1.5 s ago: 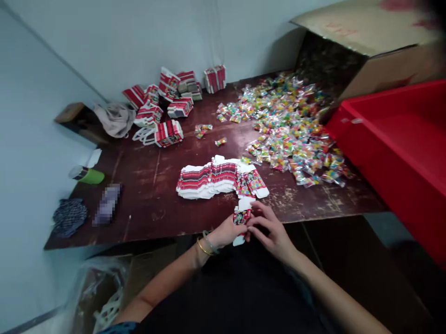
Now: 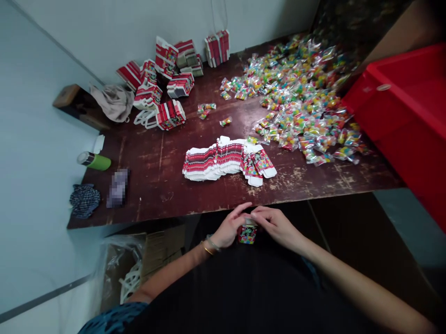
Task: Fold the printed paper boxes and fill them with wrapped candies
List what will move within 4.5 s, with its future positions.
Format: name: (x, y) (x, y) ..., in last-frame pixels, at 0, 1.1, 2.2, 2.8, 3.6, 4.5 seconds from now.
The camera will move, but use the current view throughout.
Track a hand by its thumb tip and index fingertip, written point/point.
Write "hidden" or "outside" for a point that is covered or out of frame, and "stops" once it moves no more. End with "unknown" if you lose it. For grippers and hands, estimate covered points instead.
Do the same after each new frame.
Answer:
colorful printed paper box: (247, 232) (253, 198) (264, 205) (259, 213) hidden hidden
colorful printed paper box: (263, 163) (263, 163) (263, 163) (263, 163) (262, 160) (247, 211)
left hand: (250, 221)/(253, 204) (258, 203)/(258, 195) (264, 204)/(268, 206) (270, 212)/(275, 208) (258, 198)/(262, 196) (257, 210)/(265, 212)
right hand: (250, 217)/(249, 226) (287, 206)/(282, 194) (268, 203)/(263, 199) (269, 206)/(261, 198) (267, 164)/(265, 163) (250, 211)/(250, 209)

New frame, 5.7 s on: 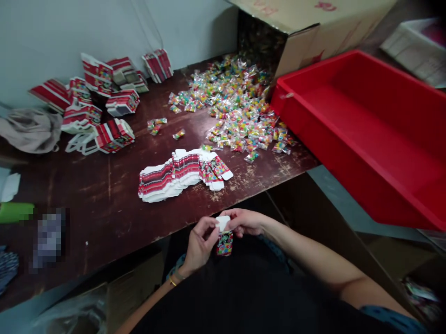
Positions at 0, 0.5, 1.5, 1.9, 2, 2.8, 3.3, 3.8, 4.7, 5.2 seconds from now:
colorful printed paper box: (224, 241) (220, 242) (216, 212) (218, 210) (215, 213) (210, 213) (221, 220) hidden hidden hidden
colorful printed paper box: (220, 168) (220, 168) (220, 168) (220, 168) (220, 168) (220, 168) (220, 168) (217, 165) (218, 221) (228, 238)
clear-wrapped candy packet: (252, 156) (252, 156) (223, 193) (223, 198) hidden hidden hidden hidden hidden hidden
left hand: (220, 228)/(219, 225) (220, 235)/(222, 214) (225, 221)/(225, 204) (228, 222)/(227, 205) (229, 222)/(227, 202) (217, 211)/(226, 205) (232, 214)/(239, 206) (216, 200)/(222, 197) (230, 218)/(224, 219) (227, 231)/(232, 226)
right hand: (225, 231)/(220, 224) (220, 231)/(213, 230) (225, 196)/(225, 194) (224, 194)/(224, 198) (226, 197)/(224, 201) (220, 205)/(212, 202) (237, 207)/(230, 203) (225, 175)/(219, 172) (222, 214)/(218, 214) (231, 224)/(232, 223)

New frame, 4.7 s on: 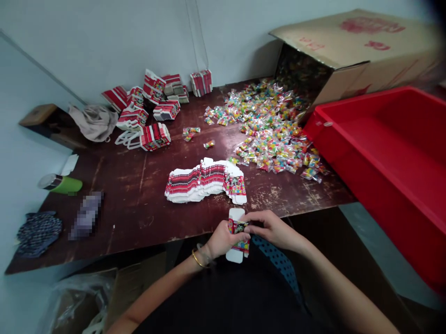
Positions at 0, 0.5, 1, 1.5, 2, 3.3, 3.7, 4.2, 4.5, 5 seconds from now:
colorful printed paper box: (238, 236) (244, 257) (241, 260) (234, 256) (235, 223) (229, 223) (240, 228) (240, 227) (240, 227) (238, 231)
clear-wrapped candy packet: hidden hidden hidden hidden (251, 197) (234, 212) hidden hidden hidden hidden
left hand: (251, 236)/(243, 235) (246, 249)/(251, 244) (245, 250)/(253, 235) (237, 251)/(245, 226) (238, 232)/(241, 222) (244, 229)/(244, 219) (241, 227)/(247, 225) (245, 234)/(252, 226) (246, 231)/(253, 225) (245, 230)/(250, 228)
right hand: (245, 230)/(241, 229) (251, 242)/(251, 241) (243, 243)/(238, 244) (264, 219)/(256, 211) (268, 209)/(264, 196) (239, 216)/(237, 219) (241, 226)/(236, 218) (249, 217)/(241, 215) (250, 215)/(243, 216) (249, 223)/(240, 217)

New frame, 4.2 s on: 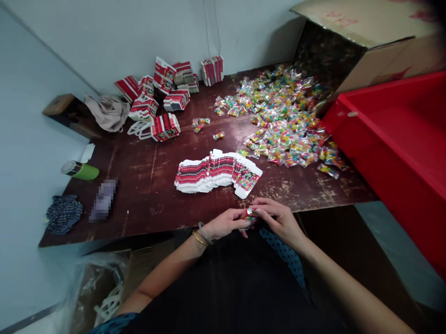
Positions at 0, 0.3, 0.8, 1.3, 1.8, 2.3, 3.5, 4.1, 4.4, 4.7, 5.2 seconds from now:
colorful printed paper box: (249, 217) (249, 218) (247, 222) (318, 237) hidden hidden hidden hidden hidden hidden hidden
colorful printed paper box: (247, 180) (247, 180) (247, 180) (247, 180) (244, 179) (231, 203) (254, 240) (250, 249) (250, 249) (233, 245) (244, 210)
clear-wrapped candy packet: (329, 171) (329, 171) (329, 171) (329, 171) (329, 171) (329, 171) (329, 171) (329, 171) (329, 171) (329, 169) (267, 213)
left hand: (253, 225)/(260, 218) (255, 222)/(261, 217) (253, 221)/(258, 220) (246, 206)/(251, 203) (226, 193)/(236, 199) (238, 203)/(244, 203) (252, 234)/(250, 222) (250, 242)/(258, 227) (252, 246)/(255, 219) (228, 251)/(235, 246) (251, 219)/(250, 207)
right hand: (258, 209)/(249, 206) (259, 207)/(251, 207) (258, 215)/(249, 208) (293, 217)/(286, 210) (247, 184)/(244, 178) (243, 210)/(234, 202) (261, 225)/(259, 226) (249, 235)/(243, 236) (256, 245)/(244, 237) (322, 178)/(325, 168) (269, 211)/(268, 208)

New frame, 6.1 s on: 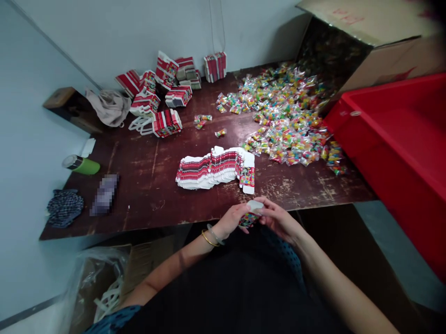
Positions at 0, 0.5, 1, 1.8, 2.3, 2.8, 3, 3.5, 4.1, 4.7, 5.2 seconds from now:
colorful printed paper box: (250, 216) (251, 211) (345, 248) hidden hidden hidden hidden hidden hidden hidden hidden
colorful printed paper box: (248, 176) (248, 176) (248, 176) (243, 228) (252, 229) (245, 244) (242, 244) (230, 239) (252, 209) (250, 214) (248, 211)
clear-wrapped candy packet: (337, 169) (337, 169) (337, 169) (337, 169) (337, 169) (337, 169) (337, 169) (341, 159) (268, 195) hidden hidden
left hand: (251, 206)/(257, 211) (257, 214)/(262, 206) (240, 195)/(243, 193) (255, 235)/(254, 232) (253, 229)/(249, 213) (247, 234)/(244, 232) (245, 238)/(243, 218) (223, 240)/(233, 231) (257, 222)/(254, 211) (251, 207)/(257, 207) (254, 216)/(259, 211)
right hand: (258, 209)/(253, 200) (256, 205)/(249, 201) (263, 207)/(261, 188) (247, 222)/(245, 222) (261, 215)/(258, 213) (249, 226)/(244, 231) (248, 230)/(241, 229) (320, 167)/(321, 160) (264, 199)/(265, 187) (258, 206)/(253, 201) (253, 208)/(246, 204)

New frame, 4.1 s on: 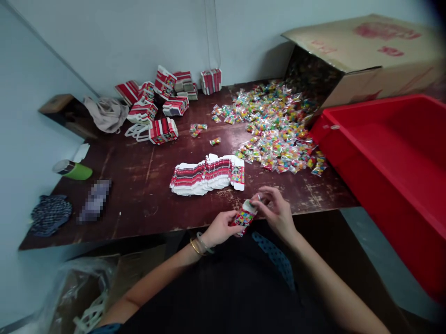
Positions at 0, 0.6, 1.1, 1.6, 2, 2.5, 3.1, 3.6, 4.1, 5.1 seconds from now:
colorful printed paper box: (245, 215) (243, 220) (241, 217) (319, 248) hidden hidden hidden hidden hidden hidden
colorful printed paper box: (238, 174) (238, 174) (238, 174) (238, 174) (227, 207) (235, 228) (244, 238) (240, 247) (235, 247) (237, 247)
left hand: (249, 228)/(247, 218) (244, 213)/(250, 214) (246, 221)/(251, 217) (238, 206)/(241, 204) (230, 202)/(236, 202) (246, 231)/(246, 226) (246, 237)/(238, 214) (241, 245)/(243, 238) (237, 241)/(235, 221) (238, 240)/(239, 224)
right hand: (256, 205)/(257, 194) (251, 212)/(247, 207) (245, 214)/(239, 210) (273, 211)/(268, 202) (237, 214)/(230, 210) (238, 220)/(241, 221) (254, 224)/(252, 227) (243, 236)/(241, 236) (238, 227)/(236, 232) (241, 229)/(238, 230)

